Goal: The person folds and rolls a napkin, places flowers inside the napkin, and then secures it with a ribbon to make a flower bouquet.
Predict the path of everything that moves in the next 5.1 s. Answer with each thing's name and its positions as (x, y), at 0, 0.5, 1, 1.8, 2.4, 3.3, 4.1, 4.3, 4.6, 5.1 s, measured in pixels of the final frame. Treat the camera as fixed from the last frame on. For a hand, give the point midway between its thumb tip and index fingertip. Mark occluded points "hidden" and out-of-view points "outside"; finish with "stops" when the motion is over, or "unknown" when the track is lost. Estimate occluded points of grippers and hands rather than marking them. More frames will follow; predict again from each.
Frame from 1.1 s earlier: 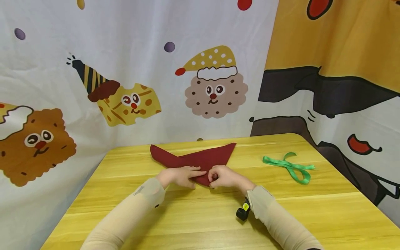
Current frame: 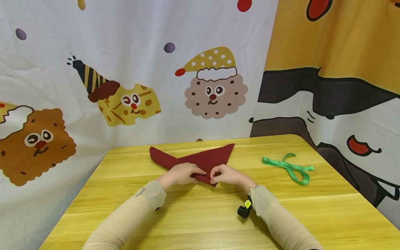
left hand: (203, 179) (201, 179) (199, 180) (202, 169) (205, 166) (207, 166) (203, 171) stops
right hand: (212, 182) (209, 186) (209, 183) (212, 172) (215, 169) (213, 176) (214, 177) (214, 177) (213, 177) (212, 182)

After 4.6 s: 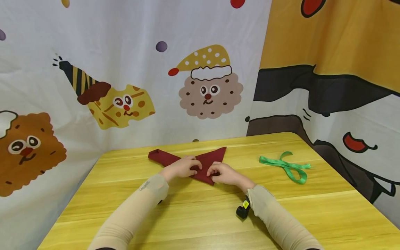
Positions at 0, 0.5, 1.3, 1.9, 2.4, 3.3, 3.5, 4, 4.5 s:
dark red cloth napkin: (190, 162) (190, 162) (189, 166) (186, 169) (185, 169) stops
left hand: (200, 172) (200, 173) (198, 181) (194, 185) (193, 182) (189, 178) (190, 176) (193, 169) (194, 167)
right hand: (210, 179) (208, 184) (209, 185) (210, 185) (208, 187) (207, 182) (207, 180) (210, 172) (211, 169)

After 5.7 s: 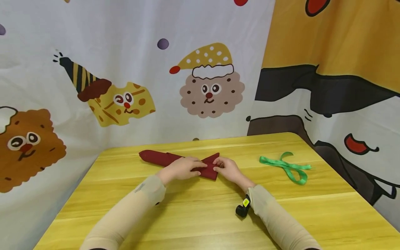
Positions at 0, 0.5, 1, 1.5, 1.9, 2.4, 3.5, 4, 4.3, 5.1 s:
dark red cloth napkin: (181, 162) (181, 162) (181, 162) (180, 162) (179, 162) (179, 164) (179, 171) (182, 166) (183, 162) (183, 162)
left hand: (205, 171) (206, 176) (205, 177) (204, 177) (202, 178) (200, 178) (198, 175) (206, 161) (207, 161) (211, 170)
right hand: (214, 167) (213, 168) (210, 179) (211, 177) (210, 175) (211, 177) (212, 177) (216, 164) (216, 159) (216, 163)

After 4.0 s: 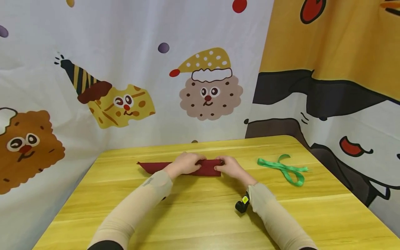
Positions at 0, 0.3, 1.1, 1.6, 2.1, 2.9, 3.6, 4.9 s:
dark red cloth napkin: (181, 168) (182, 164) (182, 163) (182, 164) (183, 165) (186, 169) (189, 173) (190, 173)
left hand: (205, 163) (206, 163) (210, 172) unknown
right hand: (215, 166) (215, 161) (215, 165) (215, 166) (216, 170) (216, 183) (216, 193) (210, 198)

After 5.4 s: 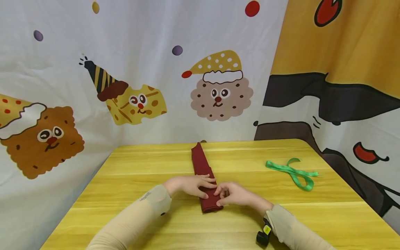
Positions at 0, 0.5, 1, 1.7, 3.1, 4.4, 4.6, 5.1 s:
left hand: (213, 192) (213, 193) (212, 195) (211, 196) (212, 196) (189, 166) (193, 163) (217, 155)
right hand: (217, 201) (218, 201) (215, 203) (214, 205) (209, 211) (249, 166) (255, 164) (271, 157)

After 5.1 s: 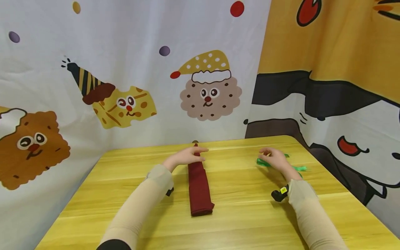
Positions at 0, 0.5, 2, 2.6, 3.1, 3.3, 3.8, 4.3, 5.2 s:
green ribbon: (286, 165) (286, 165) (267, 163) (263, 165) (250, 155) (245, 153) (234, 152) (221, 153) (200, 157)
left hand: (208, 155) (230, 146) (256, 153) (258, 158) (244, 155) (238, 153) (214, 150) (190, 149) (155, 155)
right hand: (261, 155) (265, 156) (260, 158) (259, 154) (260, 153) (260, 154) (258, 154) (256, 156) (239, 152)

